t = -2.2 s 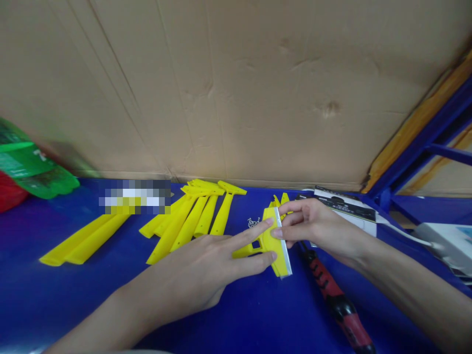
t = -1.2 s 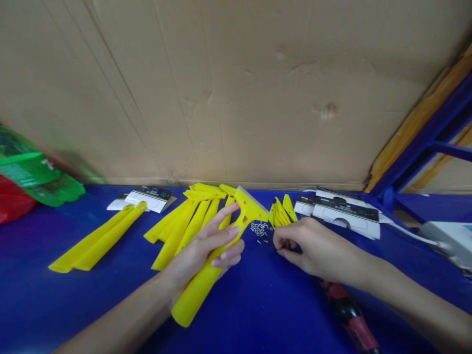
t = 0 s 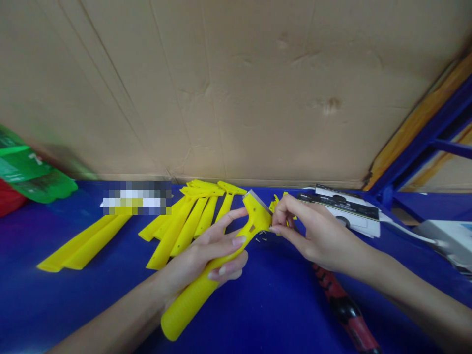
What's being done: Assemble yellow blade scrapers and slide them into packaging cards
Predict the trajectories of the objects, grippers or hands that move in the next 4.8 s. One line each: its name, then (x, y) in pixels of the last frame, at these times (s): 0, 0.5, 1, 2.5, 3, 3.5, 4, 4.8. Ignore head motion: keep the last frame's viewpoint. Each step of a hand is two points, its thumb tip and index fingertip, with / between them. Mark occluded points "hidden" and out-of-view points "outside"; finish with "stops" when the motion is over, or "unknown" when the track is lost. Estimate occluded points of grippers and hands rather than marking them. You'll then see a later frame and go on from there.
yellow blade scraper: (218, 265) (216, 265) (218, 269) (209, 252) (209, 252) (218, 264) (224, 272) (227, 279)
small metal screw: (270, 228) (273, 230) (277, 233) (254, 208) (255, 208) (267, 223) (275, 234) (281, 244)
small metal screw: hidden hidden hidden (261, 242) (268, 230) (276, 214) (275, 213) (267, 226)
left hand: (249, 237)/(254, 216) (247, 237)/(254, 216) (248, 243)/(258, 224) (237, 221)/(236, 200) (238, 220)/(237, 202) (251, 232)/(250, 213) (257, 242)/(259, 221) (258, 252)/(265, 231)
right hand: (275, 224)/(280, 229) (287, 231)/(273, 244) (278, 231)/(282, 217) (266, 245)/(262, 246) (262, 251)/(262, 261) (280, 220)/(277, 227) (279, 215)/(271, 216) (265, 229)/(267, 230)

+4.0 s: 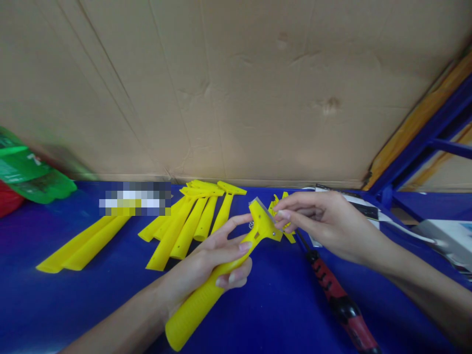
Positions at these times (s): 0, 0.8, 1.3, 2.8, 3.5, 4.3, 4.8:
yellow blade scraper: (223, 272) (227, 279) (228, 283) (222, 269) (219, 261) (221, 265) (224, 268)
red and black screwdriver: (330, 285) (330, 285) (330, 285) (338, 280) (342, 244) (335, 250) (335, 243)
small metal screw: (274, 234) (281, 244) (285, 248) (272, 228) (263, 219) (266, 222) (262, 223)
small metal screw: (275, 213) (267, 226) hidden (257, 212) (248, 205) (252, 208) (255, 211)
left hand: (257, 242)/(259, 221) (258, 253)/(264, 231) (259, 260)/(266, 233) (253, 239)/(254, 217) (246, 229)/(246, 211) (252, 233)/(250, 213) (259, 234)/(247, 215)
right hand: (279, 215)/(270, 216) (265, 229)/(267, 231) (265, 237)/(265, 216) (328, 261)/(335, 258) (325, 247)/(317, 231) (322, 255)/(309, 240) (338, 252)/(323, 229)

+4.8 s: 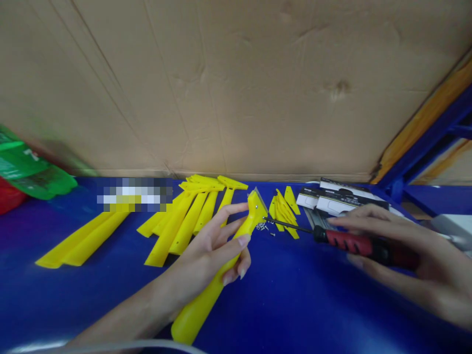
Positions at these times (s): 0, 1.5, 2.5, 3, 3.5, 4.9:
yellow blade scraper: (224, 265) (237, 285) (237, 286) (237, 284) (238, 284) (238, 289)
red and black screwdriver: (345, 241) (336, 220) (335, 224) (332, 223) (334, 224) (337, 228)
left hand: (260, 230)/(249, 210) (269, 238)/(253, 210) (272, 243)/(254, 218) (270, 241)/(252, 215) (272, 242)/(251, 215) (273, 247)/(253, 218)
right hand: (346, 249)/(330, 225) (369, 205)/(360, 208) (377, 222)/(365, 208) (361, 227)/(358, 214) (369, 218)/(360, 218) (375, 215)/(365, 217)

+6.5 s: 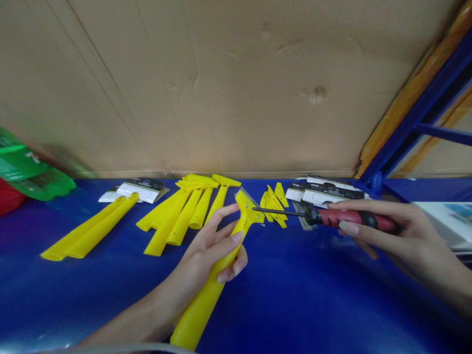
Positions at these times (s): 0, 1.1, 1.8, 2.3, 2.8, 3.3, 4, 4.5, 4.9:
yellow blade scraper: (221, 265) (224, 269) (226, 268) (223, 265) (224, 266) (225, 269) (233, 269) (229, 271) (227, 267)
red and black screwdriver: (328, 217) (327, 219) (323, 218) (319, 213) (320, 212) (321, 212) (331, 211) (327, 211) (324, 212)
small metal screw: (246, 206) (248, 208) (248, 207) (244, 205) (246, 205) (247, 206) (257, 207) (253, 206) (250, 206)
left hand: (251, 229)/(242, 211) (250, 231)/(244, 212) (255, 228)/(241, 205) (251, 228)/(237, 205) (255, 232)/(239, 206) (255, 230)/(240, 206) (263, 231)/(248, 206) (264, 232)/(246, 204) (261, 230)/(242, 203)
right hand: (334, 222)/(325, 210) (330, 227)/(324, 210) (340, 208)/(334, 202) (345, 215)/(340, 200) (355, 211)/(346, 193) (352, 209)/(340, 201) (368, 192)/(360, 203) (363, 191)/(348, 199) (360, 198)/(345, 202)

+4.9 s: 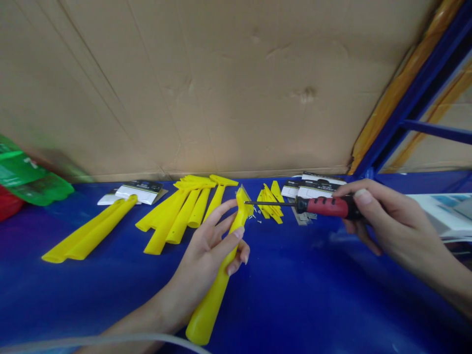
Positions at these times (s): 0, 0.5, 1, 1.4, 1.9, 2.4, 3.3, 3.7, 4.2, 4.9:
red and black screwdriver: (316, 206) (310, 205) (314, 204) (316, 203) (314, 203) (315, 203) (313, 203) (311, 203) (317, 208) (323, 216)
left hand: (256, 224)/(238, 201) (254, 224)/(235, 200) (255, 226)/(236, 203) (256, 226)/(235, 202) (250, 224)/(229, 196) (247, 224)/(234, 196) (249, 224)/(232, 196) (258, 225)/(232, 194) (255, 224)/(231, 200) (256, 227)/(233, 204)
right hand: (347, 191)/(335, 196) (342, 199)/(335, 194) (342, 207)/(340, 190) (343, 206)/(340, 188) (342, 210)/(344, 192) (345, 204)/(343, 194) (340, 202)/(337, 196) (335, 209)/(334, 197) (331, 215)/(324, 203) (322, 235)/(310, 207)

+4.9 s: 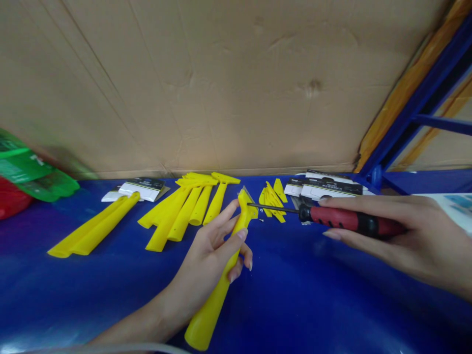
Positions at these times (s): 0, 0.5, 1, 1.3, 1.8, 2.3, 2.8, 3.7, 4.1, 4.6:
yellow blade scraper: (226, 264) (221, 253) (221, 249) (230, 250) (262, 230) (243, 223) (211, 181) (268, 222) (274, 240) (271, 233)
red and black screwdriver: (327, 216) (321, 205) (312, 220) (317, 237) stops
black and white packaging card: (331, 192) (331, 192) (331, 192) (331, 192) (329, 189) (343, 189) (315, 239) (272, 210) (267, 204) (264, 201)
left hand: (258, 226)/(235, 202) (245, 215)/(231, 194) (246, 213)/(225, 194) (265, 218)/(233, 189) (291, 199)/(281, 191) (266, 188)/(271, 198) (208, 153)/(203, 165) (272, 196)/(272, 198) (273, 212)/(268, 198) (266, 209)/(264, 196)
right hand: (327, 236)/(314, 207) (331, 201)/(332, 220) (308, 229)/(304, 215) (299, 232)/(301, 224) (315, 192)/(322, 182) (334, 184)/(341, 195) (299, 228)/(302, 232) (271, 200)/(279, 198) (263, 194)/(277, 190) (260, 192)/(274, 192)

